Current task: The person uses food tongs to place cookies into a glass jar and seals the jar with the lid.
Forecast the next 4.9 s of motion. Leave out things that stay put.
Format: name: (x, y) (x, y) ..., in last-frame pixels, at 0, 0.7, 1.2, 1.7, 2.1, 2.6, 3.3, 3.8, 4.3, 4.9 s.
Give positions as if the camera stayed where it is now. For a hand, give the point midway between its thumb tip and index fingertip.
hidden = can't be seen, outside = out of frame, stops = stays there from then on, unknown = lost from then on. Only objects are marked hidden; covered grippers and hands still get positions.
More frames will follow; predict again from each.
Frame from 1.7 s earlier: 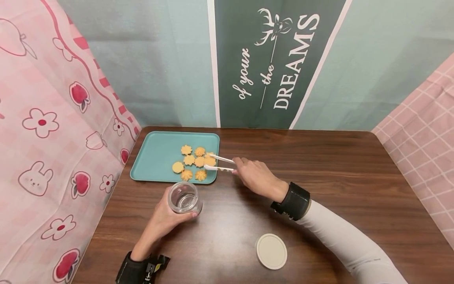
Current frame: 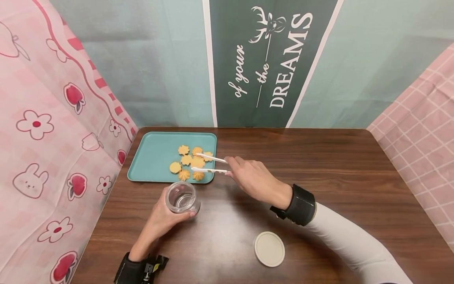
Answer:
white food tongs: (216, 165) (209, 173) (202, 186) (201, 190) (202, 187) (209, 171) (214, 168) (215, 169) (215, 172) (214, 175)
yellow flower-shaped cookie: (198, 163) (188, 171) (181, 186) (180, 190) hidden hidden hidden hidden hidden hidden
right hand: (230, 168) (224, 176) (217, 188) (216, 192) (216, 188) (223, 175) (227, 171) (227, 173) (229, 177) (226, 179)

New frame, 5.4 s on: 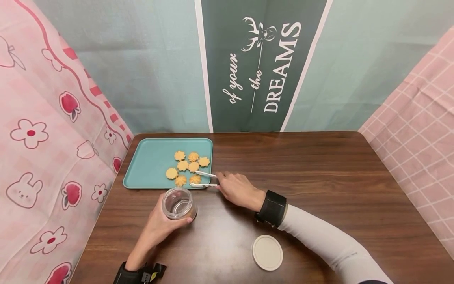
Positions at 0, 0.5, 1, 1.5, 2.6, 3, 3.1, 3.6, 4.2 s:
white food tongs: (209, 180) (207, 180) (207, 179) (209, 174) (210, 172) (209, 172) (209, 172) (206, 174) (200, 186)
golden swirl cookie: (195, 180) (195, 180) (195, 179) (195, 174) (196, 170) (194, 170) (193, 170) (189, 171) (180, 184)
right hand: (222, 185) (220, 184) (220, 183) (222, 179) (223, 177) (222, 176) (222, 176) (220, 177) (215, 188)

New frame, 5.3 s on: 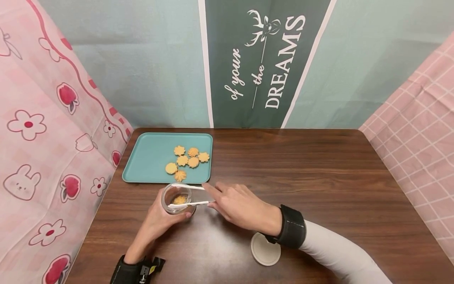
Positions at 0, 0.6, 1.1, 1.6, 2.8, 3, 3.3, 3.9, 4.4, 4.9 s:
white food tongs: (194, 196) (201, 180) (205, 172) (205, 174) (200, 175) (198, 175) (196, 175) (194, 175) stops
right hand: (209, 196) (214, 182) (217, 174) (216, 176) (210, 178) (209, 177) (208, 178) (205, 179) (203, 178) (203, 175)

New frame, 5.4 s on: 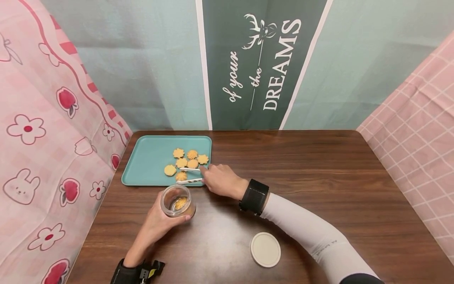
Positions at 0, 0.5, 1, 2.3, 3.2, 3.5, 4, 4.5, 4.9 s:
white food tongs: (194, 175) (193, 175) (193, 174) (201, 168) (198, 174) (196, 180) (193, 191) (194, 197) (195, 192)
golden swirl cookie: (182, 177) (181, 176) (182, 175) (186, 166) (180, 173) (177, 179) (174, 191) (175, 197) (177, 204)
right hand: (204, 176) (202, 175) (204, 175) (213, 172) (212, 176) (210, 181) (209, 191) (209, 198) (209, 192)

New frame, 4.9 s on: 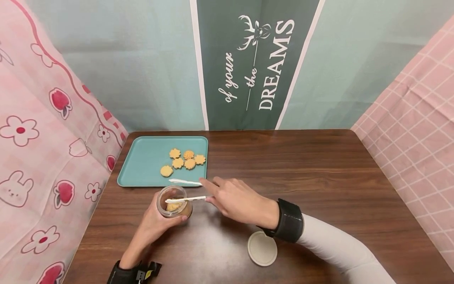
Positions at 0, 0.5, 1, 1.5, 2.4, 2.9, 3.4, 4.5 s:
white food tongs: (191, 191) (197, 177) (205, 164) (210, 158) (214, 156) (215, 155) (214, 157) (213, 160)
right hand: (206, 191) (211, 178) (219, 165) (223, 159) (226, 156) (227, 156) (226, 159) (224, 162)

